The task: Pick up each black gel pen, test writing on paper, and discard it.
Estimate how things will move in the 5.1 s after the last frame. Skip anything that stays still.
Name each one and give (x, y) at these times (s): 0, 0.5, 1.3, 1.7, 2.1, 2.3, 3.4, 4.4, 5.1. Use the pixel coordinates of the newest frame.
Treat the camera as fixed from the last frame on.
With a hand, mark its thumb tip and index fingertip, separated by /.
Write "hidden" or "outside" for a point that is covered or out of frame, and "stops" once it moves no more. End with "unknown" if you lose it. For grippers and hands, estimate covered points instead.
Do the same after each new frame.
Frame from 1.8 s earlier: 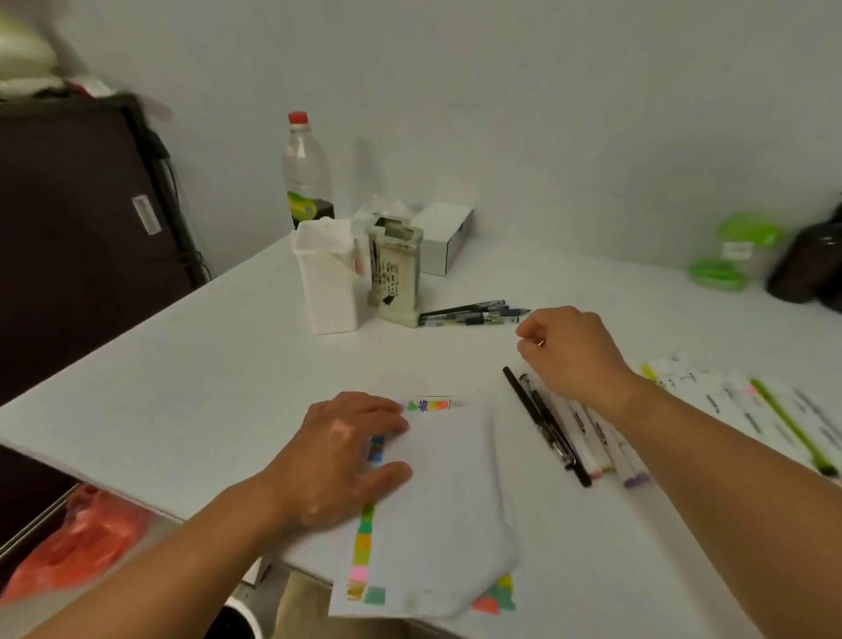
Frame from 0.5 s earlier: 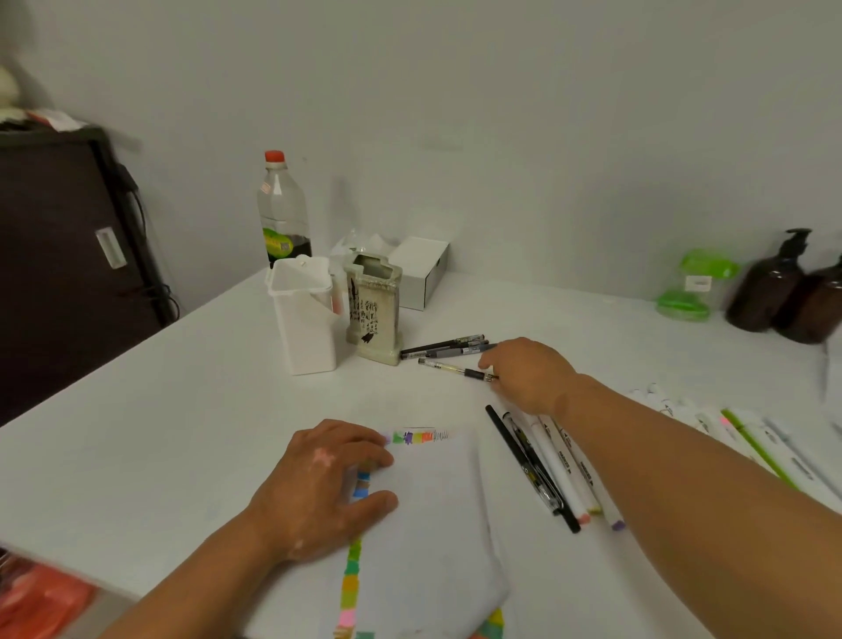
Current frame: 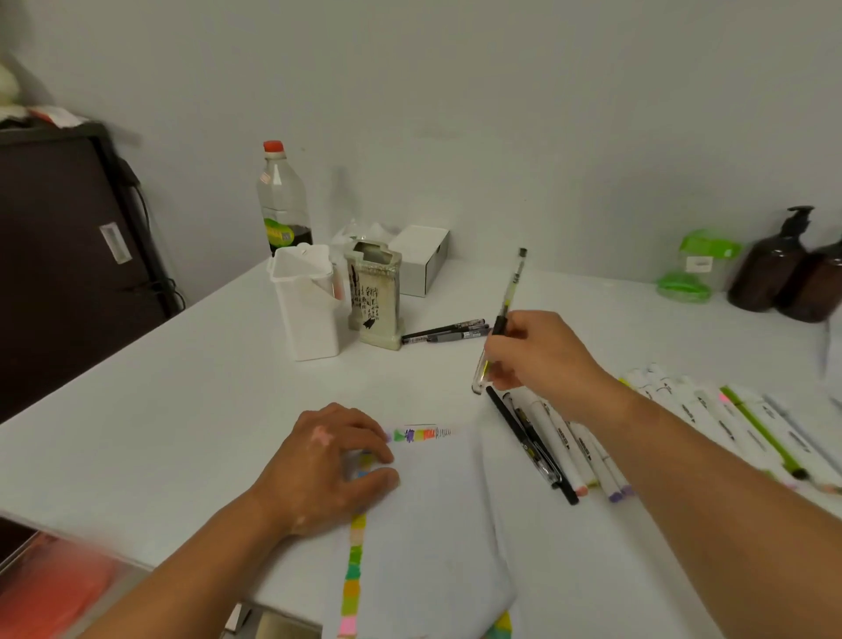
clear gel pen with black grip and clear cap: (501, 320) (516, 394) (505, 391) (510, 413) (496, 417) (494, 418) (499, 416) (507, 404) (478, 413)
left hand: (398, 471)/(395, 462) (460, 408)/(471, 401) (472, 404)/(471, 387) (444, 474)/(438, 433) (442, 476)/(435, 436) (442, 475)/(435, 435) (443, 479)/(434, 439) (411, 425)/(413, 401) (411, 434)/(412, 415)
right hand: (485, 348)/(486, 351) (483, 405)/(477, 396) (484, 383)/(486, 395) (461, 432)/(462, 434) (453, 438)/(449, 440) (451, 437)/(448, 439) (457, 438)/(456, 444) (469, 407)/(469, 413) (436, 421)/(434, 414)

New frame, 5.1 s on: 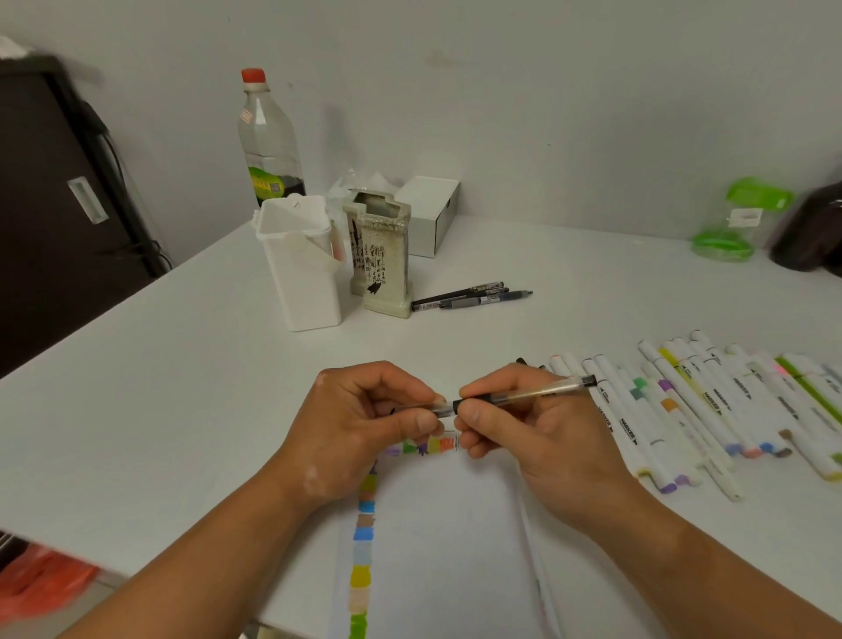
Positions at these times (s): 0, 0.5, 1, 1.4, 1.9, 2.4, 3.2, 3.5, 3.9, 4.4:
clear gel pen with black grip and clear cap: (513, 397) (497, 445) (542, 417) (563, 438) stops
grey retractable gel pen: (485, 299) (485, 299) (485, 299) (485, 299) (480, 302) (487, 283) (584, 358) (595, 379) (554, 367) (515, 391)
left hand: (433, 423)/(435, 400) (435, 421)/(436, 394) (464, 485)/(448, 448) (432, 438)/(427, 398) (430, 436)/(426, 391) (430, 436)/(423, 394) (430, 442)/(428, 399) (431, 446)/(429, 401) (432, 451)/(417, 426) (434, 454)/(430, 413)
right hand: (463, 405)/(462, 399) (500, 410)/(478, 426) (526, 406)/(528, 396) (529, 365)/(534, 366) (516, 305)/(508, 301) (519, 285)/(514, 290) (650, 272)/(598, 319) (634, 299)/(626, 346) (586, 287)/(545, 357) (475, 393)/(461, 400)

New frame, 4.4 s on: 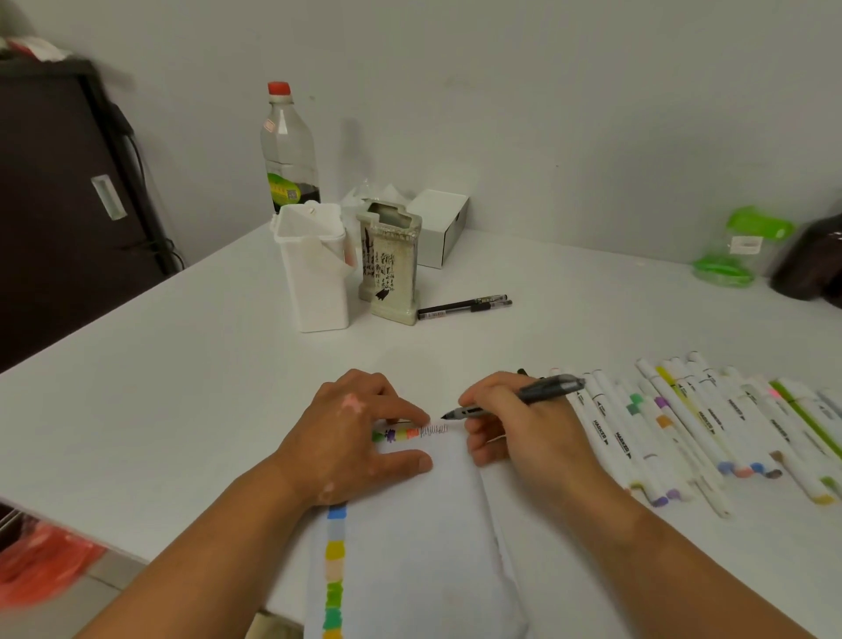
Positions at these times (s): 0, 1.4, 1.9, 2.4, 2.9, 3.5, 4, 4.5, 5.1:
grey retractable gel pen: (514, 398) (565, 374) (623, 358) (629, 371) (582, 362) (532, 431) (536, 443) stops
clear gel pen with black grip and dark cap: (466, 308) (466, 308) (466, 308) (466, 308) (466, 308) (466, 308) (466, 308) (468, 318) (503, 337)
left hand: (434, 455)/(431, 417) (434, 456)/(432, 415) (433, 456)/(431, 417) (431, 457)/(431, 416) (431, 450)/(422, 419) (433, 453)/(425, 402) (428, 437)/(422, 398) (430, 437)/(423, 395) (438, 446)/(432, 406)
right hand: (475, 398)/(462, 405) (510, 361)/(504, 380) (710, 284)/(615, 337) (690, 303)/(644, 373) (564, 345)/(545, 335) (517, 413)/(519, 397) (505, 310)/(496, 307) (481, 313)/(467, 315) (491, 340)/(490, 324)

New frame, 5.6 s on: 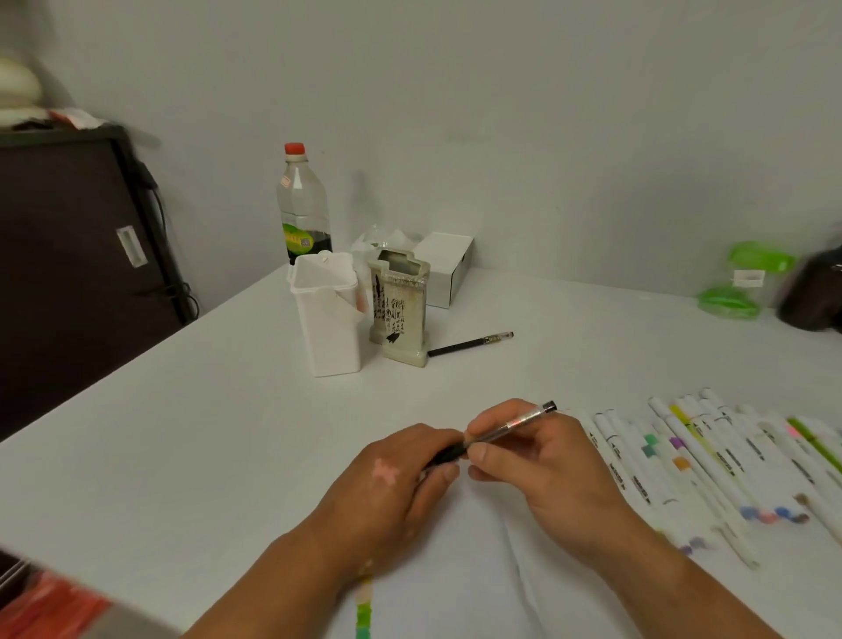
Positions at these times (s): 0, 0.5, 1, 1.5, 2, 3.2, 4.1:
clear gel pen with black grip and dark cap: (487, 436) (504, 445) (543, 431) (520, 433) (454, 456) (498, 434) (460, 460)
left hand: (458, 463)/(467, 443) (472, 468)/(472, 448) (470, 516)/(456, 452) (385, 517)/(381, 464) (416, 526)/(398, 464) (354, 474)/(371, 448) (382, 492)/(387, 478)
right hand: (470, 449)/(467, 435) (462, 454)/(475, 451) (500, 447)/(499, 453) (468, 450)/(461, 457) (410, 478)/(406, 485) (440, 444)/(445, 454) (427, 467)/(418, 463)

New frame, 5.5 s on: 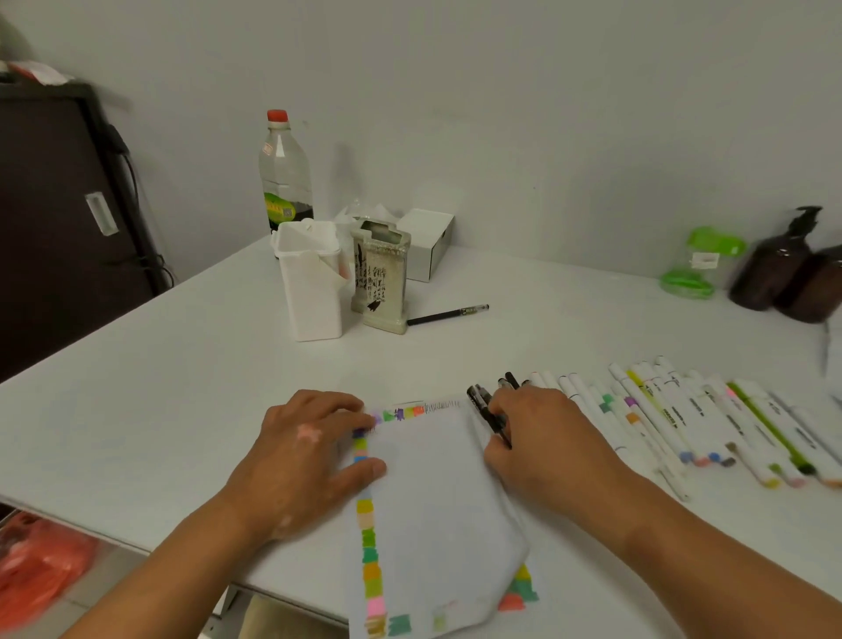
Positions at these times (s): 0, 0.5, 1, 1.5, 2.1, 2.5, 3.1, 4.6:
solid black gel pen: (447, 315) (447, 315) (449, 325) (475, 347) (398, 414) (407, 418) (438, 416) (455, 394)
left hand: (385, 461)/(380, 415) (370, 430)/(368, 395) (375, 434)/(373, 397) (385, 460)/(379, 443) (364, 424)/(377, 415) (380, 434)/(376, 422) (396, 476)/(382, 437) (334, 420)/(344, 392)
right hand: (496, 429)/(490, 417) (477, 321)/(467, 318) (476, 324)/(459, 327) (475, 338)/(474, 323) (370, 429)/(384, 415) (374, 423)/(393, 423) (401, 439)/(397, 441) (418, 402)/(415, 401)

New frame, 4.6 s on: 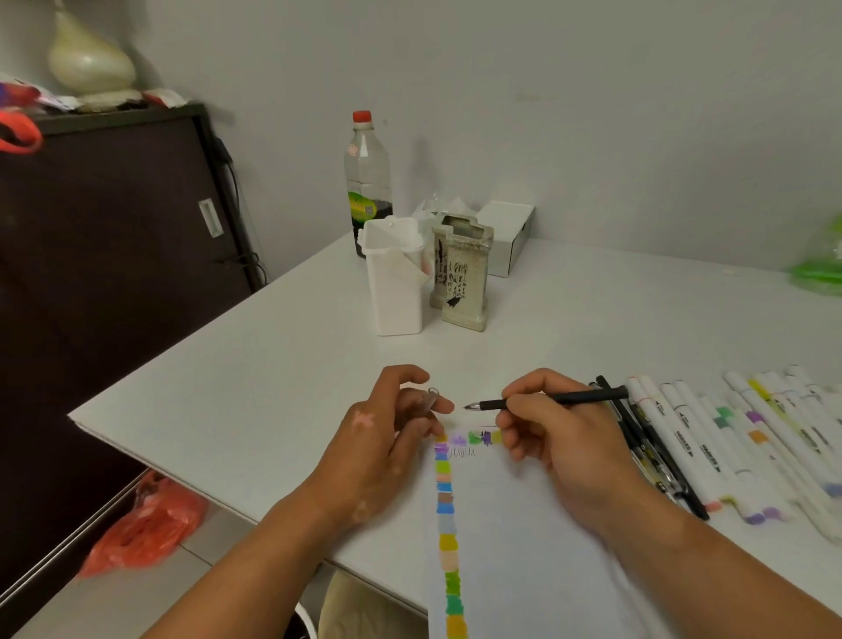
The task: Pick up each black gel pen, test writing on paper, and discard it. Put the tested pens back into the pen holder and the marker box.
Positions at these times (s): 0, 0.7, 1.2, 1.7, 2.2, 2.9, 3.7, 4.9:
solid black gel pen: (547, 399) (498, 411) (492, 441) (582, 455) (595, 430) (603, 461) (603, 461) (591, 452)
grey-green ceramic pen holder with calligraphy: (462, 273) (462, 273) (462, 273) (462, 273) (462, 273) (470, 280) (516, 377) (489, 378)
left hand: (419, 417)/(429, 390) (441, 427)/(453, 411) (434, 422)/(450, 411) (480, 485)/(470, 430) (472, 459)/(468, 416) (496, 261)/(471, 248) (566, 393)/(517, 372) (541, 433)/(473, 305)
right hand: (506, 404)/(503, 403) (465, 417)/(465, 410) (509, 401)/(471, 422) (570, 449)/(556, 428) (598, 434)/(591, 427) (586, 423)/(601, 419) (640, 414)/(654, 411) (568, 432)/(607, 416)

